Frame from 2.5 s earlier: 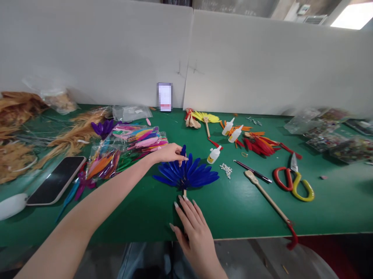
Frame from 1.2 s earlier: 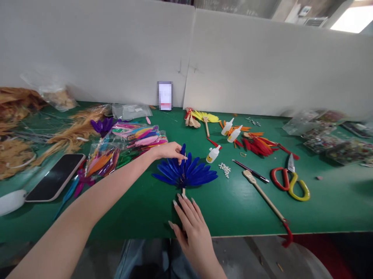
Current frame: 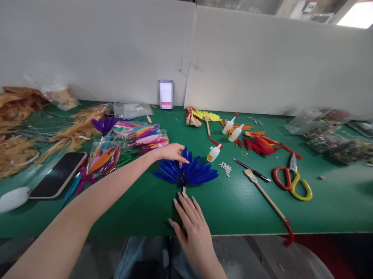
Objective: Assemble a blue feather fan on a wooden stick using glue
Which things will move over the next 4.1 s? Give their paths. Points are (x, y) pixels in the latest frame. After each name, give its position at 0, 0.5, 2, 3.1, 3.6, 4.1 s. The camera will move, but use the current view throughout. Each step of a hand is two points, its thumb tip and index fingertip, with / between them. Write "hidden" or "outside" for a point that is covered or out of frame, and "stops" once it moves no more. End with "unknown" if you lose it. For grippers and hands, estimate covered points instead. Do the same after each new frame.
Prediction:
left hand: (191, 164)/(185, 160) (189, 157)/(181, 156) (187, 154)/(180, 155) (186, 154)/(178, 153) (179, 161)/(174, 155) (177, 154)/(173, 147)

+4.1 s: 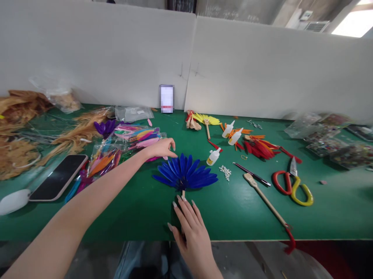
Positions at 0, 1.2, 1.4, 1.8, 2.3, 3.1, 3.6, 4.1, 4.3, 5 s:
left hand: (177, 158)/(174, 150) (187, 159)/(179, 159) (185, 159)/(178, 157) (185, 157)/(177, 159) (186, 160)/(172, 157) (185, 162)/(172, 158) (185, 162)/(172, 158) (184, 156)/(177, 157) (179, 155)/(177, 157) (174, 157)/(174, 153)
right hand: (175, 225)/(173, 205) (176, 224)/(173, 205) (176, 224)/(173, 205) (175, 224)/(173, 205) (180, 219)/(181, 197) (175, 201)/(184, 177) unknown

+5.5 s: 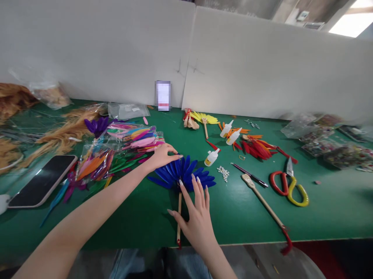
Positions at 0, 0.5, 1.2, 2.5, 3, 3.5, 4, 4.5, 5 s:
single blue feather: (177, 166) (177, 159) (179, 153) (178, 161) (178, 162) (177, 159) (177, 161) (177, 162) (175, 159)
left hand: (182, 156)/(178, 157) (182, 151)/(176, 153) (187, 146)/(177, 150) (185, 159)/(174, 163) (185, 159)/(174, 163) (182, 156)/(173, 160) (182, 158)/(173, 161) (182, 160)/(173, 164) (180, 156)/(172, 161)
right hand: (174, 208)/(181, 183) (173, 208)/(180, 184) (178, 161)/(179, 168) (175, 220)/(177, 201) stops

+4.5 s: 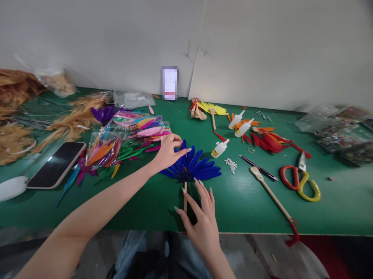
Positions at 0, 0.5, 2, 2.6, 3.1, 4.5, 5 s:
left hand: (189, 150)/(179, 153) (186, 146)/(179, 150) (189, 148)/(180, 152) (188, 143)/(178, 147) (191, 148)/(181, 151) (189, 145)/(184, 145) (188, 146)/(183, 145)
right hand: (181, 208)/(183, 191) (181, 208)/(183, 192) (182, 208)/(183, 192) (182, 207)/(183, 191) (181, 207)/(183, 192) (177, 194)/(186, 170) unknown

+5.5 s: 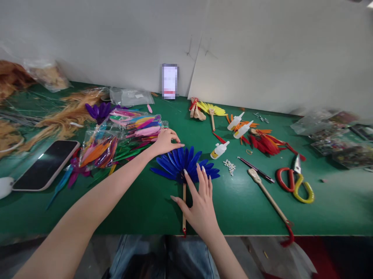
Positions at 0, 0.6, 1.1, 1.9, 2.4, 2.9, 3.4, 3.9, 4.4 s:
left hand: (184, 146)/(179, 146) (186, 146)/(179, 147) (191, 149)/(183, 149) (189, 152)/(183, 150) (190, 150)/(182, 146) (190, 148)/(183, 149) (188, 148)/(185, 148) (173, 177)/(165, 186) (184, 206)/(179, 206)

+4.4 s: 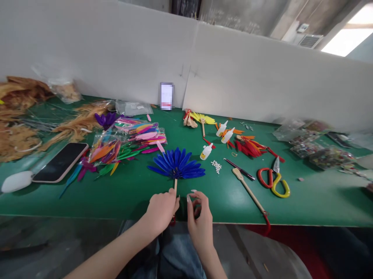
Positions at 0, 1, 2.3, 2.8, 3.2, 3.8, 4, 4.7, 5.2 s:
left hand: (175, 197)/(172, 198) (179, 194)/(176, 174) unknown
right hand: (190, 200)/(191, 194) (185, 199)/(183, 183) (189, 191)/(191, 176) (190, 191)/(191, 176) (190, 191)/(192, 177) (190, 191)/(193, 178) (190, 191)/(193, 178) (187, 193)/(186, 180) (151, 146)/(147, 132)

